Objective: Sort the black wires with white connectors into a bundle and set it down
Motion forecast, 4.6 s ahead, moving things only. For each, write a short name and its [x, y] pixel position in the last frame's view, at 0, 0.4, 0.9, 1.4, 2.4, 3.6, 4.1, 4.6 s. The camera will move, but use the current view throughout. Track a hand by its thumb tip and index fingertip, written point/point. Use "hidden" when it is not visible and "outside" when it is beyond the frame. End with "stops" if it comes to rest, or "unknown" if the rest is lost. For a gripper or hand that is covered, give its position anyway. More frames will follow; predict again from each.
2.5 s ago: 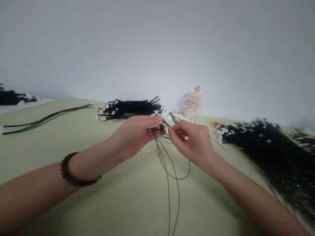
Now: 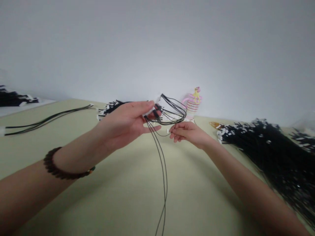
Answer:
black wire bundle with white connectors: [165, 118] [170, 120] [160, 118] [163, 122] [158, 113] [163, 130] [163, 131] [165, 133]
left hand: [155, 104]/[159, 107] [162, 112]/[166, 118] [155, 106]/[157, 108] [159, 112]/[161, 113] [148, 102]/[149, 102] [161, 113]/[162, 116] [161, 115]/[163, 119] [166, 122]/[170, 125]
right hand: [172, 132]/[170, 133] [182, 122]/[178, 116] [185, 118]/[189, 121] [158, 143]/[159, 151] [270, 82]/[260, 78] [171, 134]/[170, 139] [172, 133]/[169, 137] [169, 133]/[170, 138]

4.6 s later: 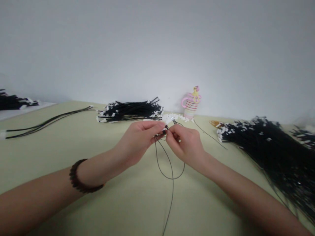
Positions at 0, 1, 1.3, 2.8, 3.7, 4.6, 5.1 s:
black wire bundle with white connectors: [165, 135] [163, 132] [165, 118] [164, 124] [165, 133] [164, 133] [164, 137]
left hand: [166, 124]/[170, 127] [160, 116]/[162, 118] [153, 105]/[158, 107] [157, 113]/[158, 115] [160, 118]/[162, 119] [162, 119]/[164, 122] [164, 127]/[167, 130]
right hand: [169, 134]/[170, 139] [170, 135]/[167, 137] [173, 140]/[170, 143] [191, 131]/[185, 136] [175, 134]/[177, 142] [173, 136]/[177, 144] [167, 136]/[171, 140]

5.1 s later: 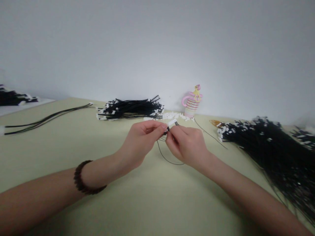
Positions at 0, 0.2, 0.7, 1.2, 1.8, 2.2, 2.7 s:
black wire bundle with white connectors: [166, 136] [166, 135] [165, 133] [171, 111] [165, 123] [164, 137] [147, 150]
left hand: [166, 126]/[170, 129] [168, 128]/[170, 131] [162, 116]/[164, 119] [154, 100]/[161, 104] [162, 114]/[163, 116] [163, 127]/[164, 131] [127, 99]/[130, 103]
right hand: [169, 135]/[173, 139] [168, 135]/[172, 140] [171, 133]/[173, 139] [174, 131]/[172, 130] [181, 123]/[175, 120] [168, 131]/[170, 136] [187, 214]/[200, 209]

